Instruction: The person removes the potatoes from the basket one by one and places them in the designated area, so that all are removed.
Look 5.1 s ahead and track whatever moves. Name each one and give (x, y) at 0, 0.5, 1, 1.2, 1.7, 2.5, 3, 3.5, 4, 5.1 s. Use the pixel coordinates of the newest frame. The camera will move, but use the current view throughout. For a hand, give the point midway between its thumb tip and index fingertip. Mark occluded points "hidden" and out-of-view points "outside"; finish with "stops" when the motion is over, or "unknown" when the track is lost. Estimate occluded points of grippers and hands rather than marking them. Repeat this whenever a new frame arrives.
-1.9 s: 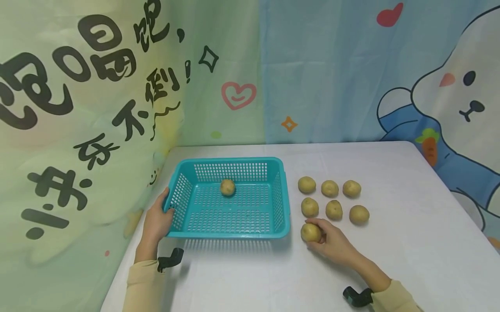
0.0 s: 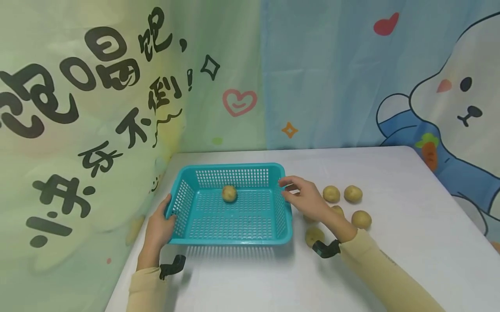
yellow potato: (229, 193) (229, 193) (229, 193) (229, 193) (229, 193) (228, 193) (227, 194) (221, 196) (237, 186) (306, 197)
right hand: (286, 186) (263, 175) (248, 171) (242, 173) (234, 182) (231, 190) (230, 193) (224, 194) (239, 187) (307, 194)

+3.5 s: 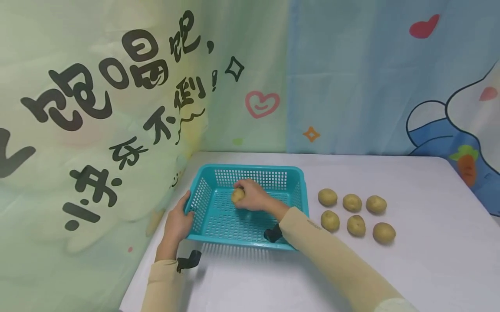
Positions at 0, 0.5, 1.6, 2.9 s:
yellow potato: (238, 196) (255, 188) (325, 204) (359, 256)
right hand: (241, 195) (256, 189) (327, 201) (360, 250)

